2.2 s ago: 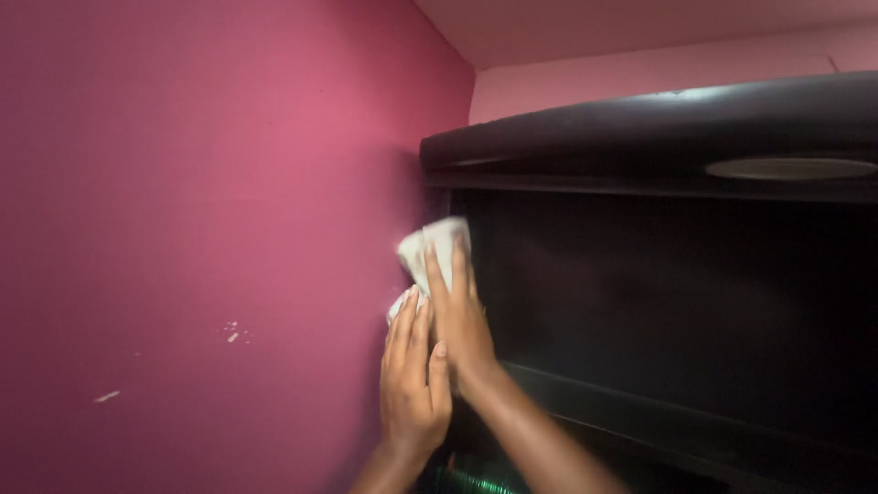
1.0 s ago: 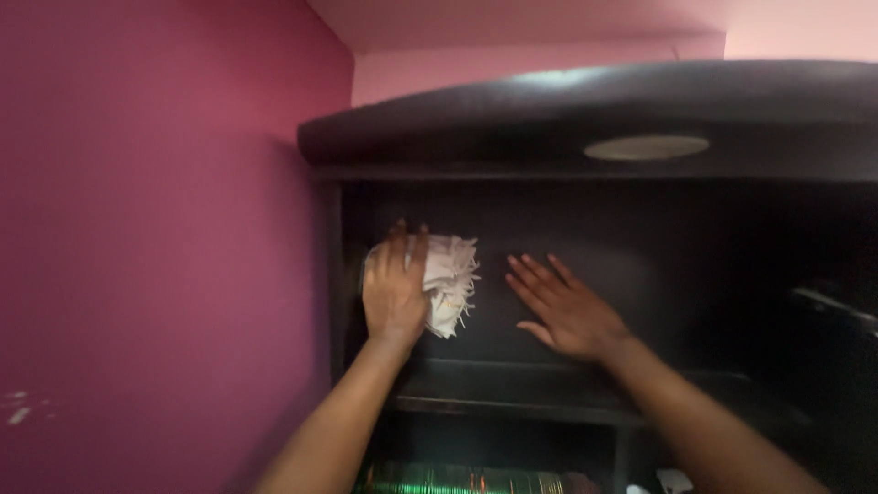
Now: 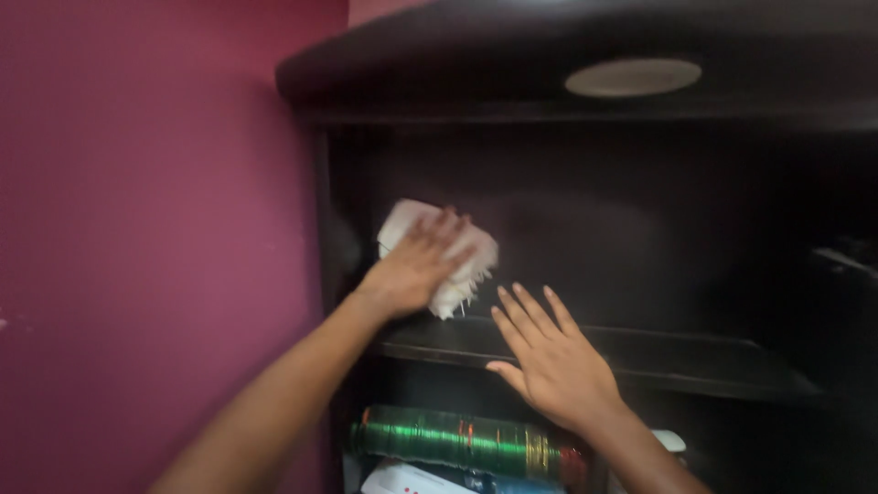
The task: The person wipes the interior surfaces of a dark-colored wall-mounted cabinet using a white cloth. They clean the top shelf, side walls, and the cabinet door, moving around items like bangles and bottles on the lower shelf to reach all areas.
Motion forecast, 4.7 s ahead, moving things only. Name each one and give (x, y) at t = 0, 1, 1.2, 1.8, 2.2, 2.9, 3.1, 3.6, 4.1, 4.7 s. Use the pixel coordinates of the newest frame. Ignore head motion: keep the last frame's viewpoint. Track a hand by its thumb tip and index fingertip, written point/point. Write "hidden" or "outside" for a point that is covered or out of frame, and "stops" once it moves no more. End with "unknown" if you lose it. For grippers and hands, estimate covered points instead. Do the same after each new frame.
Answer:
white fringed cloth: (439, 254) (453, 196) (480, 218) (452, 178) (529, 212) (497, 262) (422, 225) (424, 266) (421, 265) (426, 285)
left hand: (443, 283)/(477, 243) (488, 219)/(455, 160) (494, 251)/(504, 202) (476, 188)/(458, 141) (524, 252)/(555, 205) (488, 302)/(531, 264) (450, 233)/(431, 186) (482, 278)/(403, 251) (477, 282)/(414, 235) (458, 309)/(428, 308)
right hand: (485, 369)/(497, 306) (492, 366)/(506, 315) (495, 363)/(512, 318) (497, 362)/(516, 327) stops

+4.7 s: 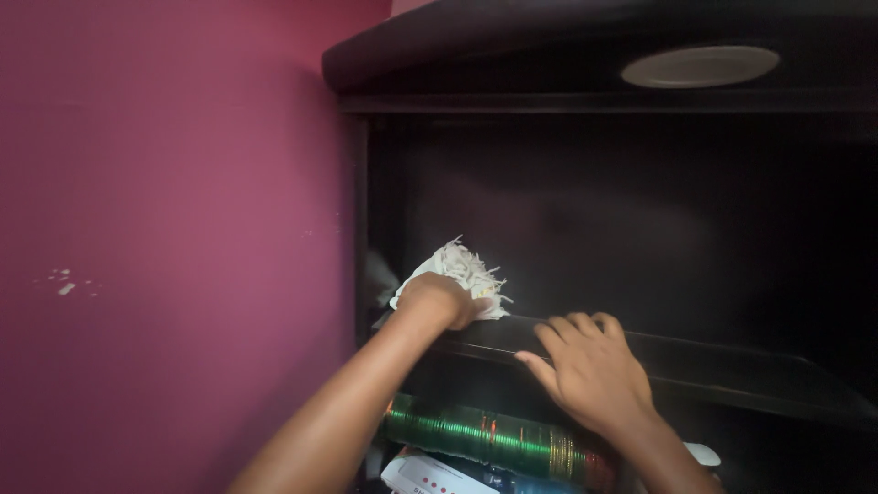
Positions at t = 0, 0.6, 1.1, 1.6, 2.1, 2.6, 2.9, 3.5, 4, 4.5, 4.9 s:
white fringed cloth: (453, 279) (561, 368) (421, 336) (507, 378) (594, 343) (745, 398) (553, 363) (642, 372) (551, 198) (662, 205) (600, 222)
left hand: (485, 303)/(454, 301) (529, 364)/(524, 325) (353, 330)/(360, 312) (379, 343)/(389, 328) (513, 313)/(512, 294) (516, 316)/(517, 299) (506, 320)/(519, 294) (525, 311)/(533, 282) (498, 210)/(489, 168) (538, 251)/(539, 199) (526, 243)/(523, 193)
right hand: (523, 355)/(541, 325) (547, 343)/(557, 320) (388, 328)/(398, 314) (524, 351)/(509, 313) (580, 346)/(593, 333) (697, 365)/(722, 376) (537, 375)/(545, 352) (630, 326)/(637, 315) (515, 226)/(510, 199) (626, 203)/(644, 163) (584, 250)/(569, 205)

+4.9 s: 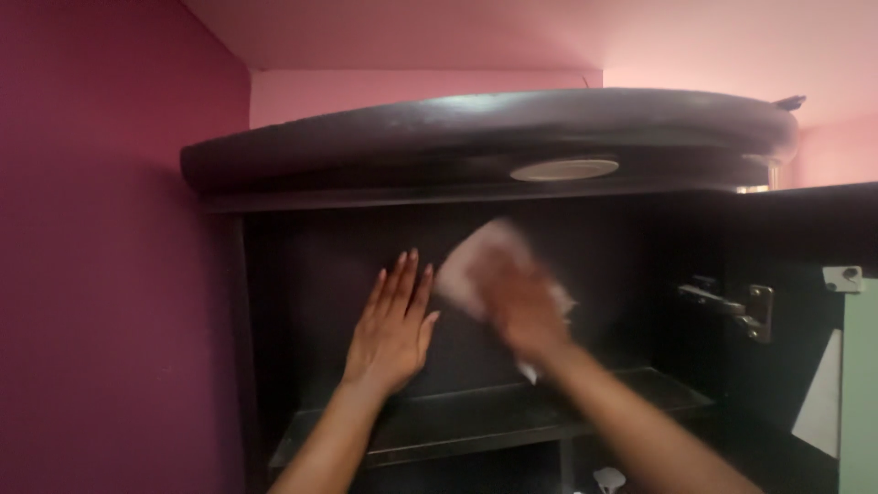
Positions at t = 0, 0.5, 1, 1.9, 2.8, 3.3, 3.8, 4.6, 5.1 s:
white fringed cloth: (497, 279) (472, 313) (480, 296) (616, 255) (591, 283) (623, 281) (658, 262) (734, 385) (744, 333)
left hand: (438, 312)/(427, 262) (489, 413)/(459, 355) (490, 431)/(457, 372) (481, 425)/(452, 376) (473, 420)/(447, 375) (475, 422)/(448, 378) (474, 427)/(448, 379) (470, 422)/(444, 382) (468, 427)/(441, 385)
right hand: (487, 306)/(467, 266) (478, 339)/(449, 314) (478, 320)/(450, 299) (584, 249)/(595, 210) (570, 283)/(557, 246) (613, 265)/(624, 230) (637, 257)/(643, 226) (648, 388)/(651, 379) (681, 326)/(678, 306)

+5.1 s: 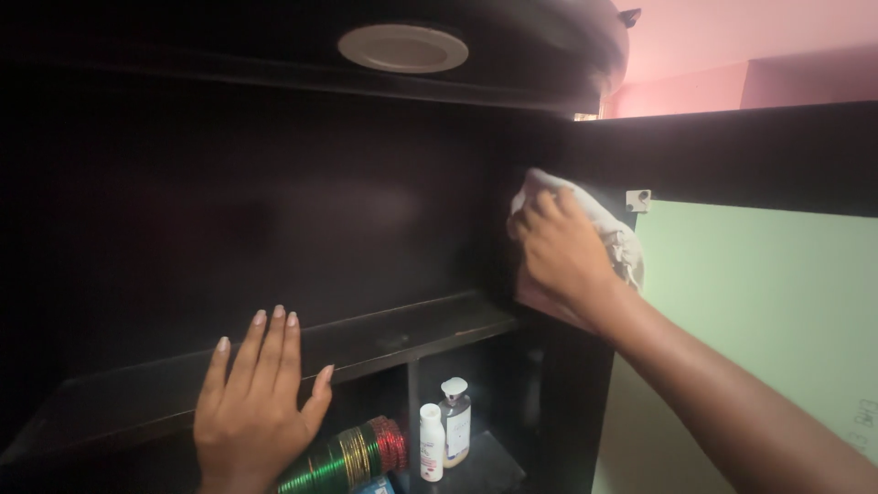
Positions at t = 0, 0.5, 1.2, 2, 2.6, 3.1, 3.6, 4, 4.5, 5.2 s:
white fringed cloth: (579, 244) (581, 255) (585, 290) (572, 263) (647, 221) (537, 355) (561, 269) (551, 251) (569, 212) (570, 217)
left hand: (323, 368)/(288, 327) (325, 365)/(289, 324) (322, 366)/(286, 327) (372, 316)/(334, 263) (377, 317)/(344, 271) (372, 321)/(340, 283) (372, 316)/(339, 282) (371, 320)/(337, 258) (372, 317)/(365, 257) (384, 330)/(356, 263)
right hand: (531, 242)/(529, 224) (531, 241)/(525, 221) (554, 314)/(553, 278) (564, 254)/(563, 239) (678, 205)/(668, 156) (546, 358)/(544, 330) (559, 277)/(547, 234) (529, 236)/(528, 219) (546, 220)/(538, 190) (526, 222)/(525, 203)

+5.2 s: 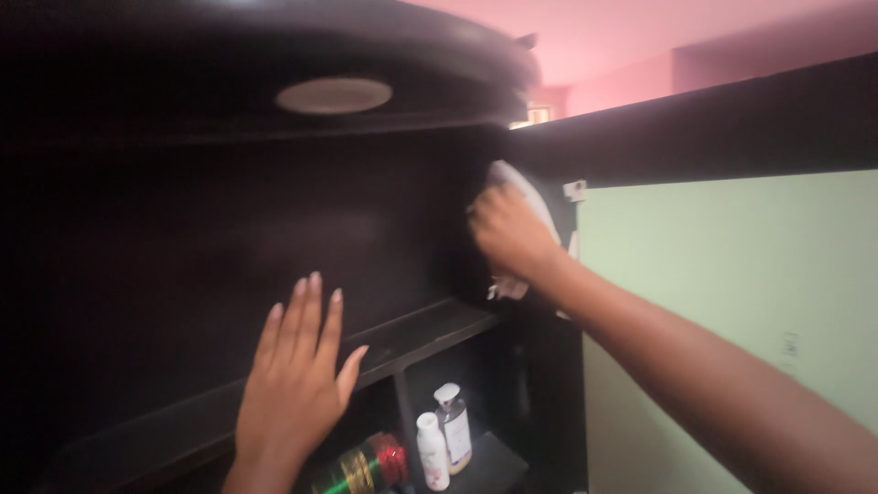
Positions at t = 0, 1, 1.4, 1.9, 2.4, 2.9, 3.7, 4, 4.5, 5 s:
white fringed cloth: (523, 224) (533, 264) (515, 434) (480, 306) (479, 348) (383, 397) (446, 375) (502, 445) (479, 489) outside
left hand: (366, 352)/(332, 294) (364, 349)/(329, 291) (365, 351)/(328, 294) (359, 351)/(319, 295) (345, 339)/(314, 294) (299, 339)/(287, 305) (310, 346)/(307, 322) (394, 435)/(358, 386) outside/(427, 446) outside
right hand: (484, 234)/(481, 217) (512, 323)/(504, 280) (500, 403)/(491, 359) (469, 316)/(455, 303) (482, 352)/(468, 315) (388, 417)/(372, 385) (444, 402)/(425, 360) (506, 418)/(495, 387) (471, 448)/(444, 426) outside

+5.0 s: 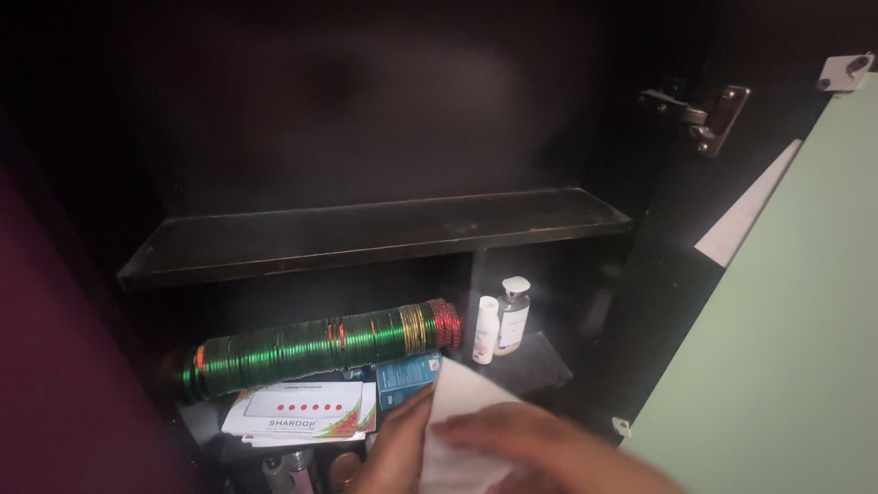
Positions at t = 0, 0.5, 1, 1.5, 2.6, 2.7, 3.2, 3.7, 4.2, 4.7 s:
white fringed cloth: (466, 425) (470, 426) (509, 480) (528, 367) (561, 393) (573, 345) (523, 219) (612, 207) (596, 253) (600, 170)
left hand: (432, 389)/(457, 374) (475, 432)/(440, 357) outside/(492, 454) (495, 367)/(515, 348) (463, 216)/(449, 175) (462, 215)/(448, 176) (455, 205)/(432, 172) (449, 203)/(430, 187) stops
right hand: (509, 477)/(467, 422) (493, 459)/(487, 405) (524, 485)/(519, 448) (543, 397)/(542, 343) (615, 399)/(580, 367) (619, 376)/(591, 335) (518, 253)/(527, 215) (615, 235)/(609, 204) (595, 277)/(610, 235) (570, 186)/(573, 181)

